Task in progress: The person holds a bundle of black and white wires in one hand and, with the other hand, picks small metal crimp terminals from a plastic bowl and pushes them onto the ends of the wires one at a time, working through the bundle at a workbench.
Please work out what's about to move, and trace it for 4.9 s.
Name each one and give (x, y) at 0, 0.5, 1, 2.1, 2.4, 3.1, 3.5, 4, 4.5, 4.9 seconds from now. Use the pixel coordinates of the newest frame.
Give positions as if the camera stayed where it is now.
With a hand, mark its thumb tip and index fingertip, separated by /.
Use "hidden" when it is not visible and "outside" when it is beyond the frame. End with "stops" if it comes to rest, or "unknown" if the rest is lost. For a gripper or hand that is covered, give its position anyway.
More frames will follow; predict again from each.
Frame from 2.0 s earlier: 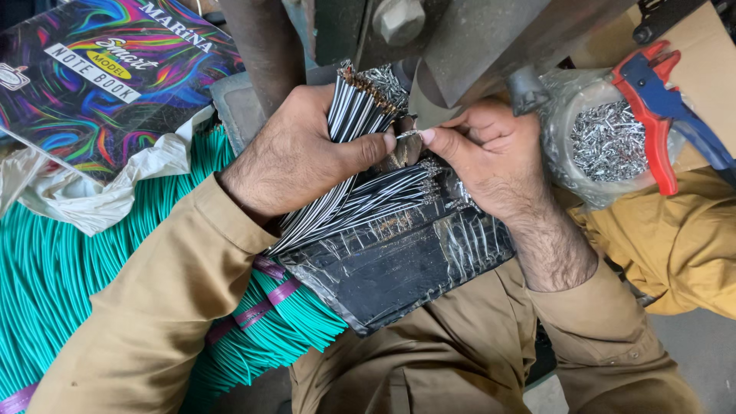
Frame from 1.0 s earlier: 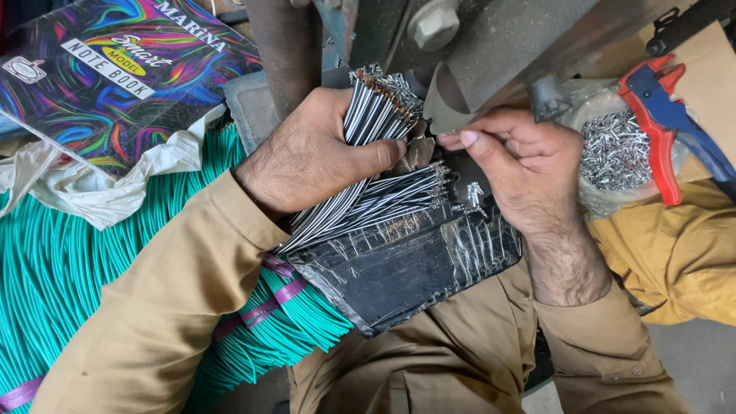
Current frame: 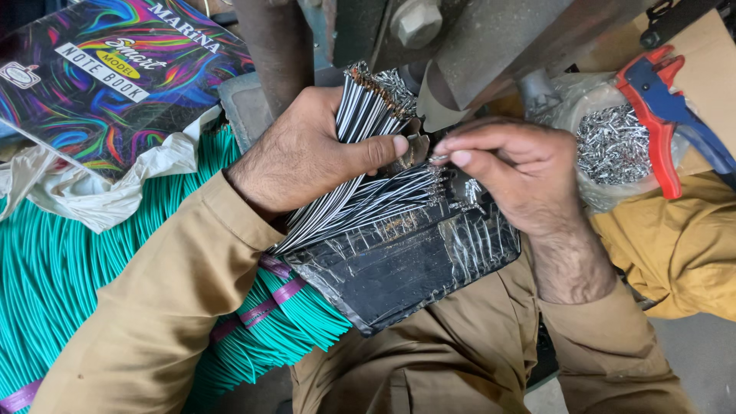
right hand: (458, 155)/(453, 145) (482, 188)/(481, 177) (444, 137)/(449, 137) (460, 125)/(461, 124) (455, 125)/(455, 128) (435, 135)/(436, 123) (438, 150)/(436, 137) (481, 197)/(480, 178) (482, 192)/(478, 171) (471, 196)/(474, 174)

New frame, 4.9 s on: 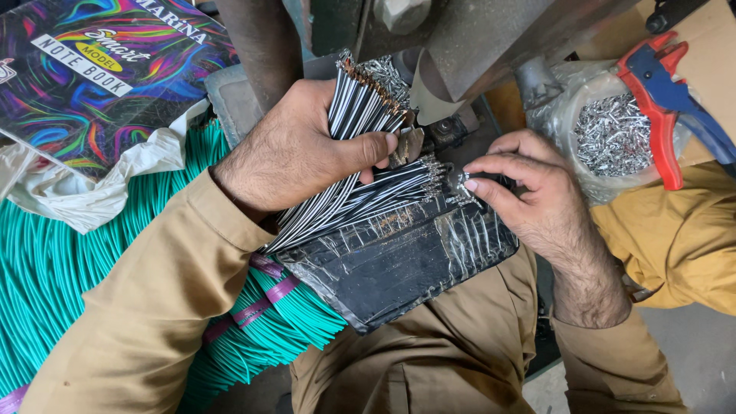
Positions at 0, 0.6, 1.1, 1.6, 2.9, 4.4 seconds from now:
right hand: (469, 189)/(472, 167) (469, 189)/(475, 174) (465, 148)/(464, 138) (432, 126)/(433, 121) (493, 175)/(486, 161) (431, 127)/(429, 113)

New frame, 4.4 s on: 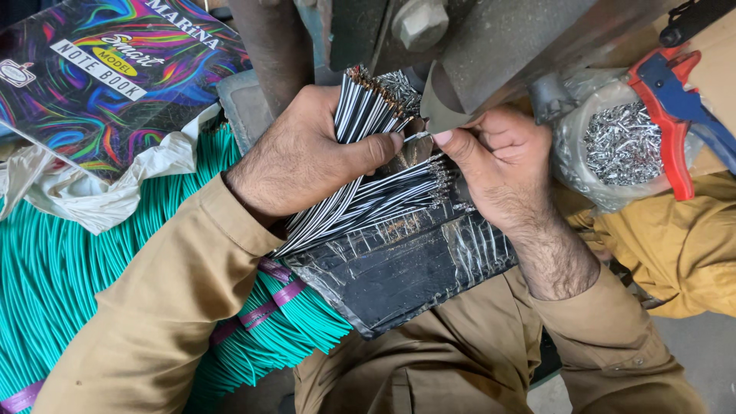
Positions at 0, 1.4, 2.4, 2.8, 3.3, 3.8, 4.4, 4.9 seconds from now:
left hand: (398, 143)/(391, 147) (407, 153)/(405, 139) (398, 145)/(392, 144) (404, 156)/(399, 148) (402, 153)/(397, 146) (395, 152)/(387, 147) (397, 147)/(394, 140) (392, 146)/(387, 143)
right hand: (438, 132)/(437, 119) (478, 178)/(478, 169) (439, 134)/(444, 121) (465, 171)/(462, 160) (468, 201)/(463, 184) (483, 170)/(481, 162) (439, 133)/(438, 123) (438, 145)/(436, 129)

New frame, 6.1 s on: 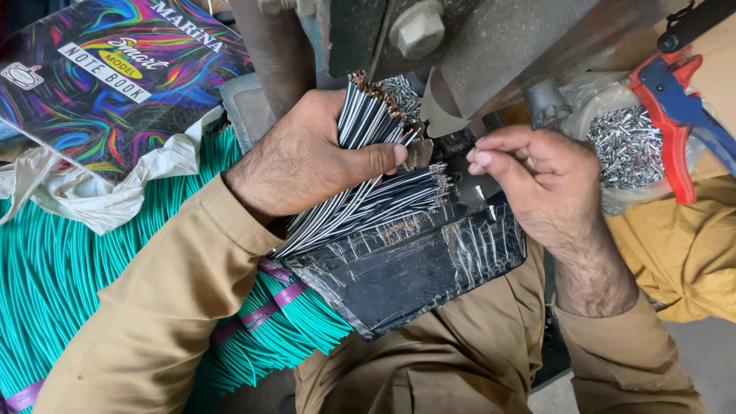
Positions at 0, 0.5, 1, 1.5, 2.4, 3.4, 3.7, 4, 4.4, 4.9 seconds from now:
left hand: (404, 158)/(396, 151) (390, 151)/(390, 143) (402, 159)/(395, 152) (402, 156)/(397, 151) (397, 146)/(390, 148) (405, 164)/(403, 152) (402, 153)/(398, 155) (397, 150)/(391, 149) (395, 149)/(389, 146) (406, 167)/(394, 154)
right hand: (486, 152)/(484, 143) (439, 139)/(437, 124) (460, 166)/(455, 153) (488, 155)/(485, 150) (439, 138)/(440, 123) (495, 217)/(496, 201) (486, 145)/(482, 137) (449, 138)/(449, 129) (438, 138)/(443, 131) (573, 142)/(571, 132)

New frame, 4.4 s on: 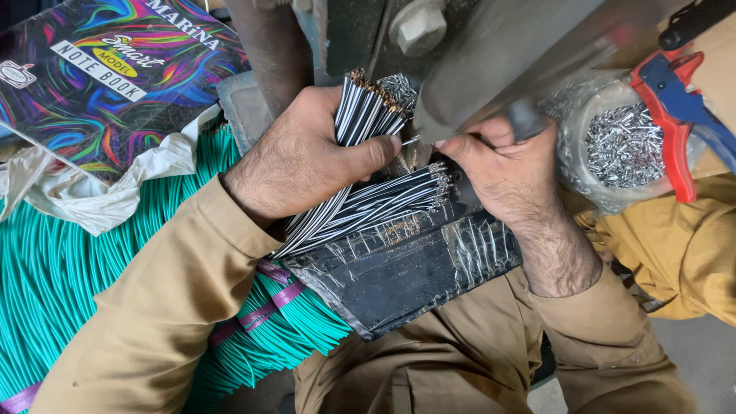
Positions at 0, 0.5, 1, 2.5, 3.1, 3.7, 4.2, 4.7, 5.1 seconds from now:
left hand: (394, 147)/(388, 145) (405, 166)/(393, 153) (405, 164)/(401, 147) (397, 152)/(394, 148) (407, 160)/(401, 150) (402, 155)/(397, 149) (391, 151)/(392, 138) stops
right hand: (438, 136)/(442, 129) (573, 140)/(571, 130) (615, 144)/(613, 132) (443, 139)/(444, 126) (459, 161)/(458, 149) (478, 152)/(476, 145) (446, 134)/(443, 119) (436, 138)/(434, 124) (436, 147)/(436, 143)

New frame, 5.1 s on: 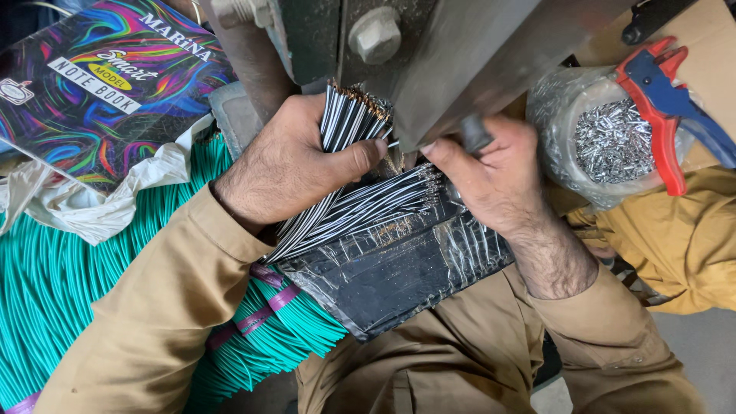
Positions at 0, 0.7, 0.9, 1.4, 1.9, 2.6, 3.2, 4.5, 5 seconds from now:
left hand: (380, 152)/(374, 147) (391, 166)/(387, 158) (387, 165)/(383, 155) (384, 156)/(385, 142) (380, 152)/(381, 139) (388, 160)/(387, 150) (381, 153)/(380, 141) (389, 156)/(387, 152) (382, 155)/(383, 145)
right hand: (428, 148)/(429, 144) (485, 169)/(487, 158) (472, 143)/(468, 135) (432, 138)/(428, 120) (429, 146)/(429, 130) (479, 164)/(475, 156) (430, 142)/(433, 130) (447, 141)/(447, 139) (431, 139)/(431, 133)

